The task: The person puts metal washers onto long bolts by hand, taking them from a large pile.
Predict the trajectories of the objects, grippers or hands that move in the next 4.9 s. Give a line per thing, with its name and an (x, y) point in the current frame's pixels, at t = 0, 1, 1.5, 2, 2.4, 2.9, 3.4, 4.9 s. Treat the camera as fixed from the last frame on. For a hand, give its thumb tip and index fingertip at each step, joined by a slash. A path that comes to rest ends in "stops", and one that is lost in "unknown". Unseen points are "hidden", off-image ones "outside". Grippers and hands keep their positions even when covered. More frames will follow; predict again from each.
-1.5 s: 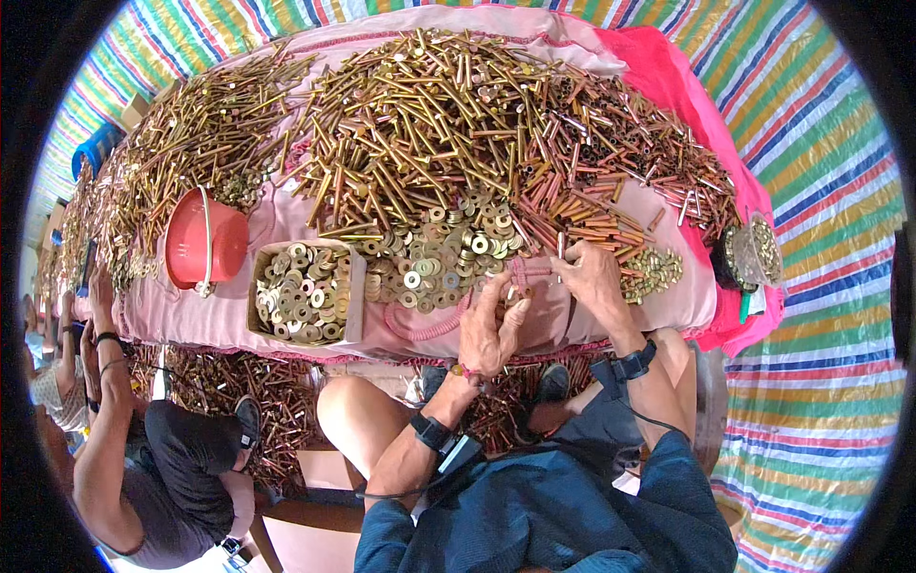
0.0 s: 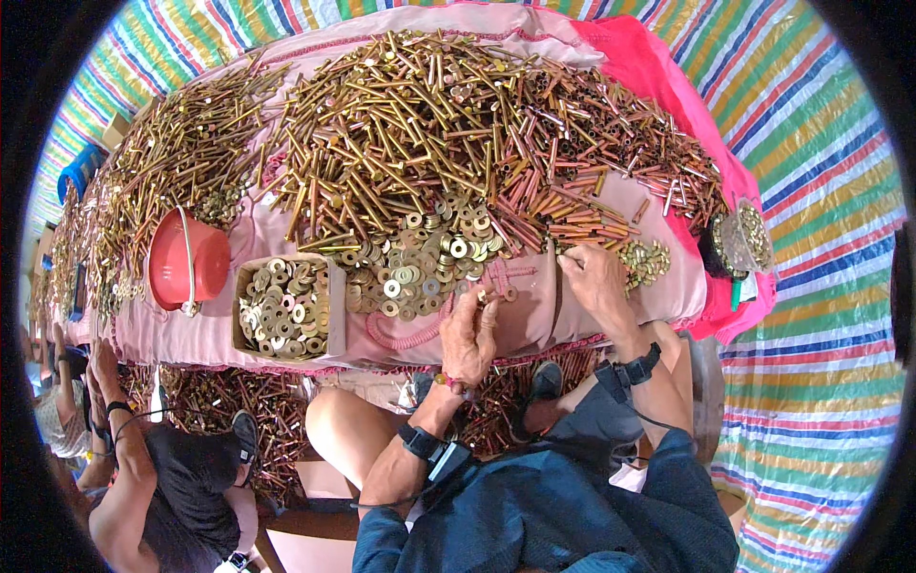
long brass-coloured bolt: (484, 297) (492, 293) (495, 293) (494, 296) (492, 300) (494, 303) (496, 306) (522, 343)
small brass nut: hidden (538, 264) (499, 287) (498, 292) (495, 296) (500, 297) (502, 301) hidden
left hand: (492, 303)/(488, 288) (498, 302)/(494, 286) (497, 307)/(494, 283) (497, 310)/(495, 283) (494, 315)/(496, 289) (487, 320)/(497, 295) (488, 321)/(498, 297) (530, 351)/(530, 337)
right hand: (563, 258)/(567, 254) (542, 268)/(536, 258) (508, 289)/(494, 275) (502, 299)/(495, 281) (501, 300)/(496, 284) (497, 307)/(496, 287) (498, 310)/(501, 291) (476, 225)/(460, 217)

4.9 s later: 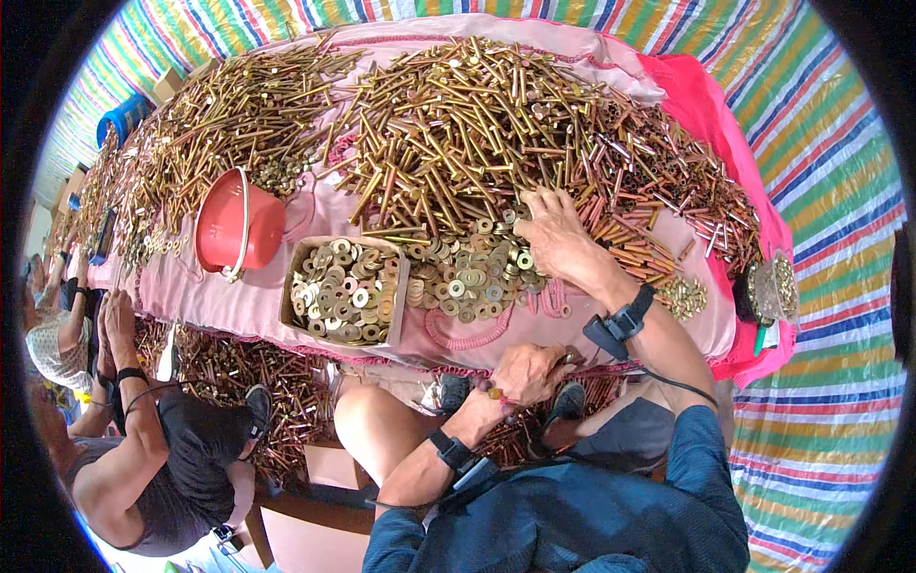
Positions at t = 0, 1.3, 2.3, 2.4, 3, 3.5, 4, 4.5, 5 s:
long brass-coloured bolt: hidden (540, 292) (556, 307) (555, 307) (549, 307) (535, 305) (539, 304) (541, 304) (550, 304)
left hand: (573, 368)/(575, 355) (531, 279)/(549, 287) (556, 320)/(557, 300) (561, 316)/(557, 291) (554, 314)/(549, 293) (543, 310)/(545, 303) (546, 312)/(545, 297) (548, 314)/(549, 300) (555, 315)/(555, 300)
right hand: (539, 240)/(525, 231) (570, 328)/(568, 311) (609, 285)/(606, 285) (621, 285)/(621, 285) (601, 280)/(605, 272) (594, 309)/(595, 301) (635, 300)/(634, 290) (647, 296)/(648, 286) (646, 266)/(647, 252)

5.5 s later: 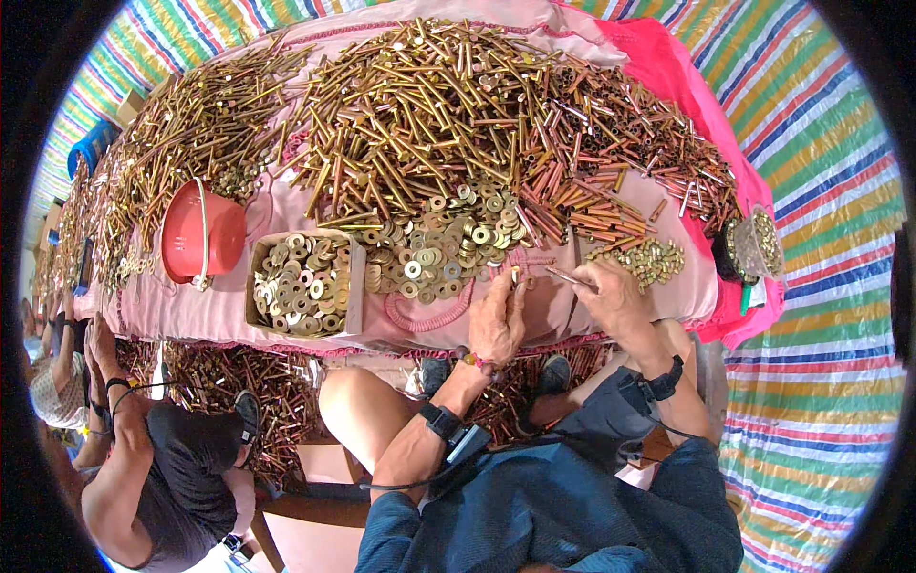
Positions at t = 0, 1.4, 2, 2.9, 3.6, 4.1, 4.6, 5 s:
copper-coloured metal sleeve: (568, 278) (540, 264) (534, 276) (523, 289) (511, 287) (509, 285) (513, 289) (519, 290)
small brass nut: hidden hidden hidden hidden hidden hidden (557, 265) (527, 270)
left hand: (521, 287)/(518, 268) (526, 293)/(526, 274) (483, 283)/(488, 262) (505, 282)/(503, 264) (505, 276)/(507, 271) (497, 272)/(498, 273) (507, 278)/(508, 272) (518, 288)/(519, 276)
right hand: (578, 284)/(581, 271) (549, 256)/(556, 218) (533, 282)/(540, 239) (528, 289)/(541, 247) (594, 269)/(599, 262) (590, 268)/(600, 263) (564, 274)/(559, 252) (539, 271)/(535, 258)

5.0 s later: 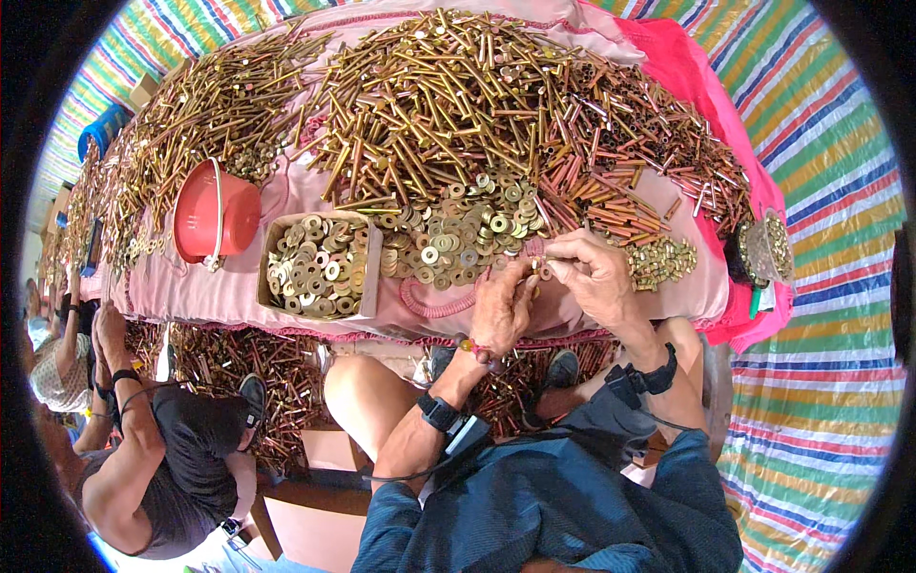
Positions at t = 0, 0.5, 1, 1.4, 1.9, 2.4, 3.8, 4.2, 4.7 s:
left hand: (532, 279)/(534, 266) (532, 283)/(535, 265) (531, 285)/(536, 265) (532, 285)/(535, 272) (537, 289)/(539, 274) stops
right hand: (555, 262)/(551, 249) (550, 269)/(544, 261) (555, 275)/(548, 278) (551, 281)/(548, 285) (551, 281)/(548, 274) (553, 276)/(552, 267) stops

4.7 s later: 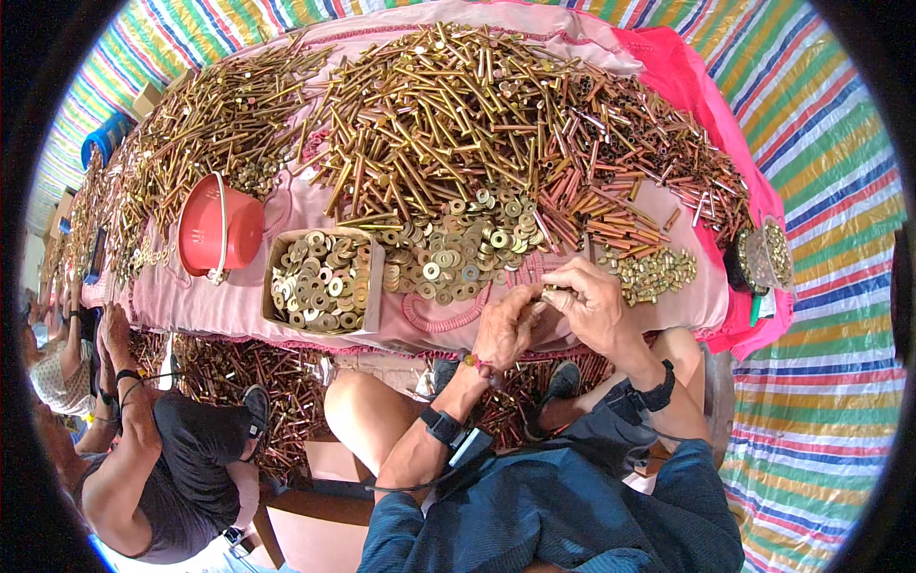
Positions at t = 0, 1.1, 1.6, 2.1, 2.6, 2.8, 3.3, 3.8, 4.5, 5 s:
left hand: (538, 310)/(541, 290) (535, 311)/(538, 295) (534, 313)/(539, 291) (535, 311)/(539, 293) (539, 304)/(538, 291) (505, 281)/(516, 273) (475, 285)/(496, 296) (479, 294)/(491, 307) (486, 294)/(493, 309) (488, 297)/(496, 313)
right hand: (550, 297)/(550, 281) (544, 305)/(555, 294) (546, 301)/(556, 290) (546, 303)/(561, 290) (555, 287)/(557, 281) (571, 269)/(569, 263) (576, 265)/(576, 257) (587, 265)/(583, 262) (581, 266)/(576, 263) (535, 291)/(533, 293)

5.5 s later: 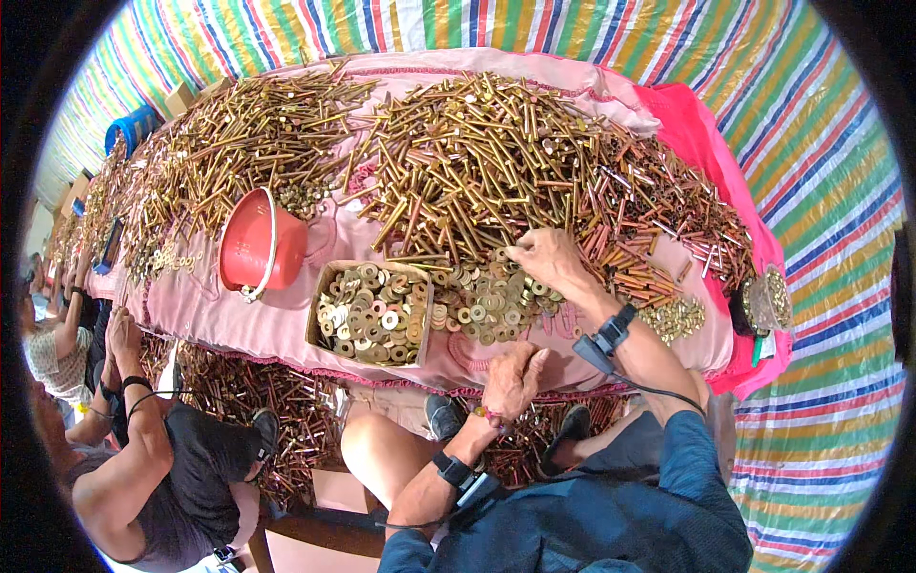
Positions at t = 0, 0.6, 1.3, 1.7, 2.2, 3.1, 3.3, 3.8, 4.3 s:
long brass-coloured bolt: (518, 246) (521, 244) (552, 347) (540, 332) (559, 334) (555, 329) (559, 327) (562, 331) (567, 332)
copper-coloured metal sleeve: hidden hidden hidden hidden hidden (622, 294) (608, 305) (585, 319) (579, 324)
left hand: (544, 352)/(536, 356) (539, 344)/(533, 326) (546, 358)/(558, 337) (550, 334)/(544, 330) (559, 342)/(560, 331) (570, 338)/(561, 312) (567, 338)/(558, 318) (568, 343)/(562, 324) (570, 345)/(566, 322)
right hand: (512, 251)/(522, 254) (533, 254)/(544, 270) (584, 339)/(583, 344) (579, 336)/(583, 320) (585, 320)/(578, 329) (622, 288)/(618, 285) (635, 285)/(628, 284) (598, 307)/(605, 301) (586, 318)/(592, 312)

